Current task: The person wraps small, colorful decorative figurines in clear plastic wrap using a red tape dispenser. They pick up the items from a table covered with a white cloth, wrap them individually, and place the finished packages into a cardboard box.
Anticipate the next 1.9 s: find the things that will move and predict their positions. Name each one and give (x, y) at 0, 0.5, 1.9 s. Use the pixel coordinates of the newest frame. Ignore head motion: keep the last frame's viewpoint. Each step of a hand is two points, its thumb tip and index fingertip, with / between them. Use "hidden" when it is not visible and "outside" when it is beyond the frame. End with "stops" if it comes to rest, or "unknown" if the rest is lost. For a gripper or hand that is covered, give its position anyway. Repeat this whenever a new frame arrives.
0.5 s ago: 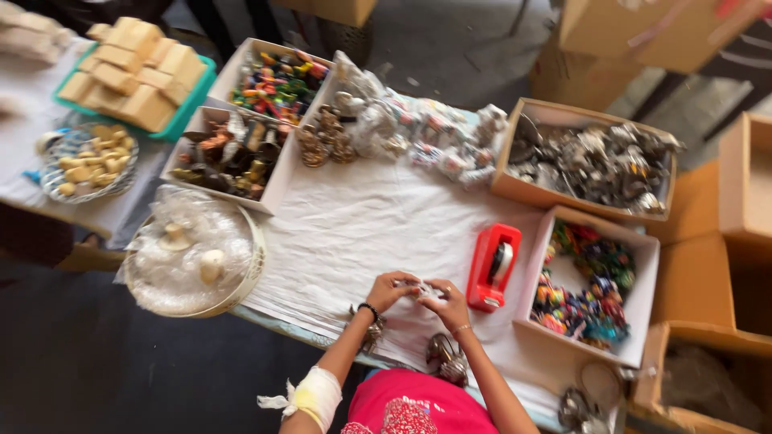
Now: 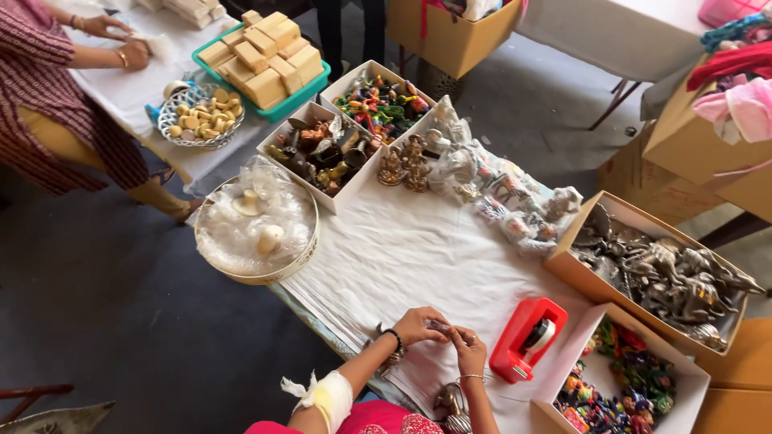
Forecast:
small plastic-wrapped figurine: (448, 334) (442, 338) (438, 347)
left hand: (444, 338)/(446, 324) (443, 336)/(448, 329) (430, 341)/(438, 338)
right hand: (452, 329)/(450, 327) (460, 330)/(464, 319) (480, 338)/(490, 328)

